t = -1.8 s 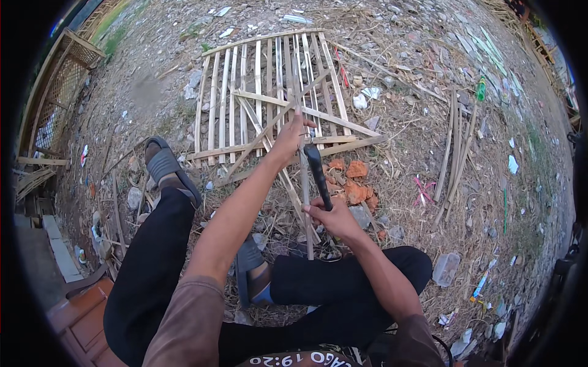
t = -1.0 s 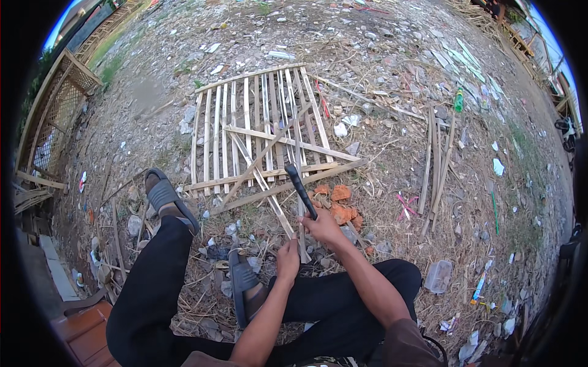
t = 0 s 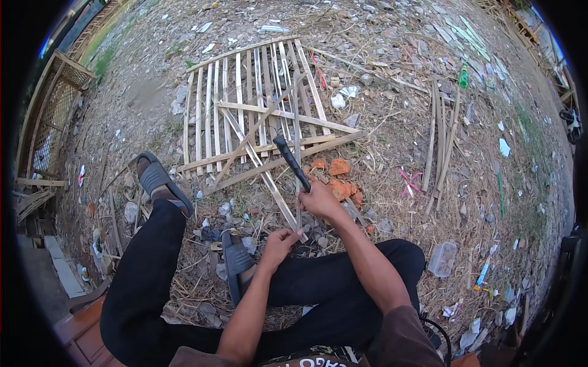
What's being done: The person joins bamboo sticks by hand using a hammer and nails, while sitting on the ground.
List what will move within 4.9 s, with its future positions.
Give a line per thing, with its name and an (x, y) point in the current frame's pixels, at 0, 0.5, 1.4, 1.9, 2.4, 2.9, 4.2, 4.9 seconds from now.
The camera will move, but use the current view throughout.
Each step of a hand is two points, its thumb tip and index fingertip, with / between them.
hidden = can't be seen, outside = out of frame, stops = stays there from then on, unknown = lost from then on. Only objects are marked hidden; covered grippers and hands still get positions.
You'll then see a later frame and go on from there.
hammer with black and yellow handle: (295, 167) (304, 162) (293, 168) (296, 166) (292, 167) (282, 170) (303, 173) (312, 168)
thin bamboo stick: (298, 154) (299, 153) (299, 148) (299, 142) (293, 152) (289, 150) (289, 144) (296, 143)
left hand: (302, 231)/(298, 242) (306, 232)/(298, 242) (305, 233)/(294, 237) (305, 234)/(292, 239) (300, 231)/(288, 236) (294, 229)/(283, 234) (288, 215)/(289, 226) (300, 221)/(295, 230)
right hand: (298, 194)/(304, 197) (300, 193)/(308, 191) (294, 197)/(304, 193) (299, 195)/(302, 187) (299, 196)/(303, 190) (291, 196)/(293, 183) (308, 191)/(313, 184) (311, 185)/(322, 183)

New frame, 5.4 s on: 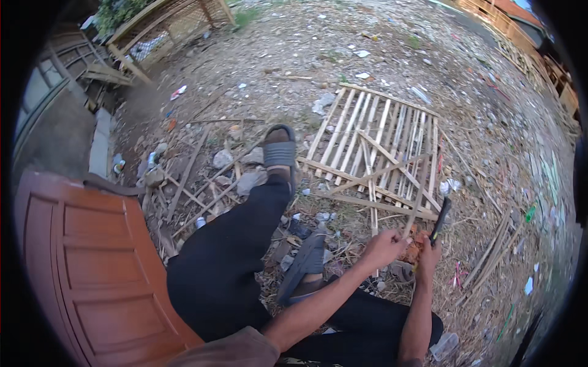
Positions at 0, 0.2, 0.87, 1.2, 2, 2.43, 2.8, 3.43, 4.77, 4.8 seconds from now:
hammer with black and yellow handle: (439, 223) (446, 239) (430, 243) (423, 241) (419, 241) (420, 240) (416, 238) (421, 242) (469, 246) (469, 246)
thin bamboo stick: (418, 197) (437, 154) (321, 47) (232, 141) (247, 166) (242, 164) stops
thin bamboo stick: (225, 120) (225, 120) (225, 120) (225, 120) (225, 120) (225, 120) (225, 120) (224, 122) (365, 206) (367, 209)
left hand: (408, 239)/(397, 247) (454, 178)/(444, 193) (285, 94)/(293, 106) (223, 185)/(225, 189) (234, 213)/(232, 212) (226, 157)/(225, 156) (243, 131)/(243, 131) (263, 129)/(263, 127) (394, 87)/(387, 94) (398, 101)/(392, 108)
right hand: (425, 238)/(425, 236) (441, 241)/(440, 242) (430, 247)/(431, 245) (425, 250)/(426, 247) (425, 251)/(426, 253) (423, 255)/(425, 253) (420, 259)/(421, 259) (422, 265)/(422, 267) (414, 237)/(421, 229) (410, 231)/(415, 223)

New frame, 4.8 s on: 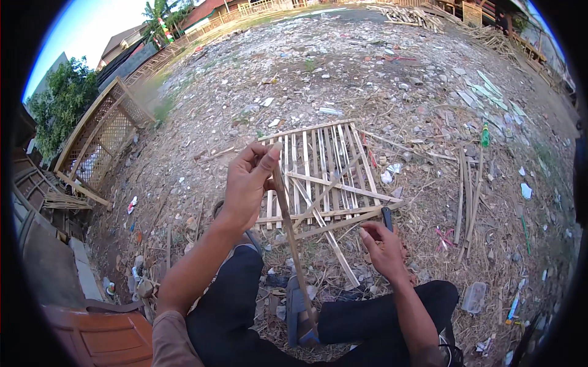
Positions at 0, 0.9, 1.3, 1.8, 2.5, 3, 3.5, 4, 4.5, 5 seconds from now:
thin bamboo stick: (210, 246) (210, 246) (210, 246) (210, 246) (210, 246) (210, 246) (210, 246) (204, 247) (202, 251) (190, 202)
thin bamboo stick: (292, 240) (318, 277) (321, 279) (292, 262) (299, 261) (324, 245) (318, 272) (310, 252) (289, 251) (277, 231)
left hand: (273, 150)/(273, 156) (319, 206)/(319, 211) (328, 211)/(327, 218) (259, 180)/(274, 186) (263, 182)/(278, 186) (258, 167)/(270, 176) (204, 280)/(194, 278) (205, 283)/(205, 288) (200, 283)/(200, 288) (199, 258)/(208, 268)
right hand: (361, 235)/(364, 226) (339, 241)/(343, 239) (369, 229)/(371, 227) (446, 229)/(456, 223) (315, 319)/(315, 318) (345, 282)/(342, 289) (343, 286)/(340, 276) (341, 280)/(339, 271) (321, 288)/(321, 277) (305, 264)/(305, 251)

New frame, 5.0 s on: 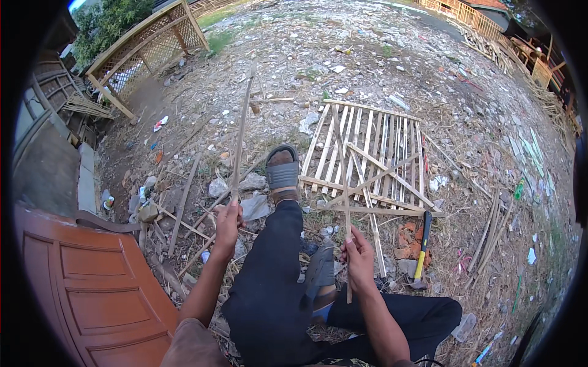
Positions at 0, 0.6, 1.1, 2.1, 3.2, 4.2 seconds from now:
thin bamboo stick: (242, 138) (341, 117) (347, 116) (351, 134) (219, 221) (213, 208)
thin bamboo stick: (345, 197) (341, 142) (356, 132) (352, 148) (391, 220) (393, 224)
left hand: (233, 201)/(239, 213) (293, 186)/(297, 200) (300, 189)/(303, 198) (313, 207)/(315, 214) (200, 231)/(205, 233) (206, 229)/(211, 232)
right hand: (347, 239)/(348, 226) (337, 154)/(341, 143) (338, 155)/(345, 143) (347, 161)/(349, 149) (389, 227)/(390, 221) (392, 230)/(394, 225)

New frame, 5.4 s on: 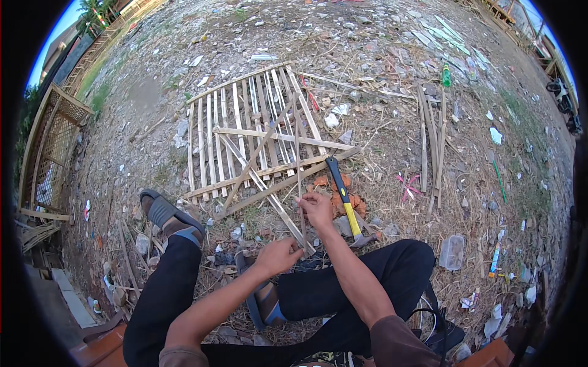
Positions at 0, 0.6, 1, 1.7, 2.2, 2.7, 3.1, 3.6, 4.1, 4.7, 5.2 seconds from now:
thin bamboo stick: (299, 174) (297, 175) (304, 173) (316, 181) (321, 187) (323, 180) (326, 178) hidden hidden (333, 171) (331, 175)
left hand: (302, 251)/(291, 250) (308, 250)/(297, 253) (315, 249)/(302, 252) (236, 87)/(231, 89) (161, 295)/(158, 297) (170, 297)/(163, 292) (177, 320)/(171, 318) (176, 328)/(173, 328) (163, 332)/(160, 333) (174, 298)/(168, 301) (176, 295)/(179, 297)
right hand: (296, 198)/(300, 198) (296, 200)/(295, 201) (305, 197)/(302, 200) (317, 188)/(315, 192) (322, 186)/(321, 190) (325, 183)/(323, 186) (327, 181)/(325, 184) (326, 175)/(333, 167) (288, 189)/(291, 181) (328, 196)/(328, 186) (327, 203)/(326, 192)

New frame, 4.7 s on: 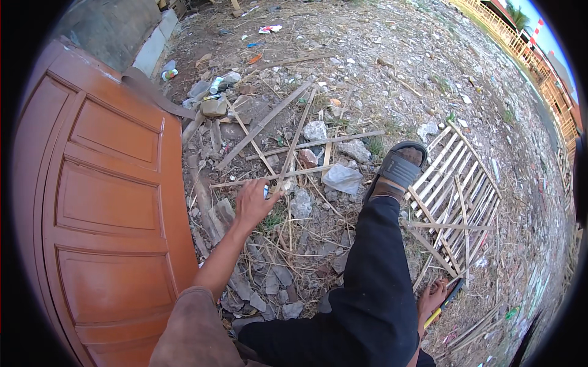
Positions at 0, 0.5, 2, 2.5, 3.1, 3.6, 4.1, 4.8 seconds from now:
thin bamboo stick: (296, 139) (293, 136) (445, 59) (488, 283) (456, 266) stops
left hand: (277, 195)/(265, 185) (276, 191)/(271, 193) (357, 135)/(343, 149) (475, 274)/(462, 280) (408, 300)/(401, 305) (402, 298)/(389, 298) (395, 295)/(382, 294) (393, 301)/(386, 295)
right hand: (430, 287)/(437, 283) (425, 289)/(432, 284) (402, 255)/(401, 235) (425, 323)/(416, 310) (437, 267)/(425, 272) (432, 270)/(417, 281) (422, 269)/(410, 279) (422, 272)/(410, 285)

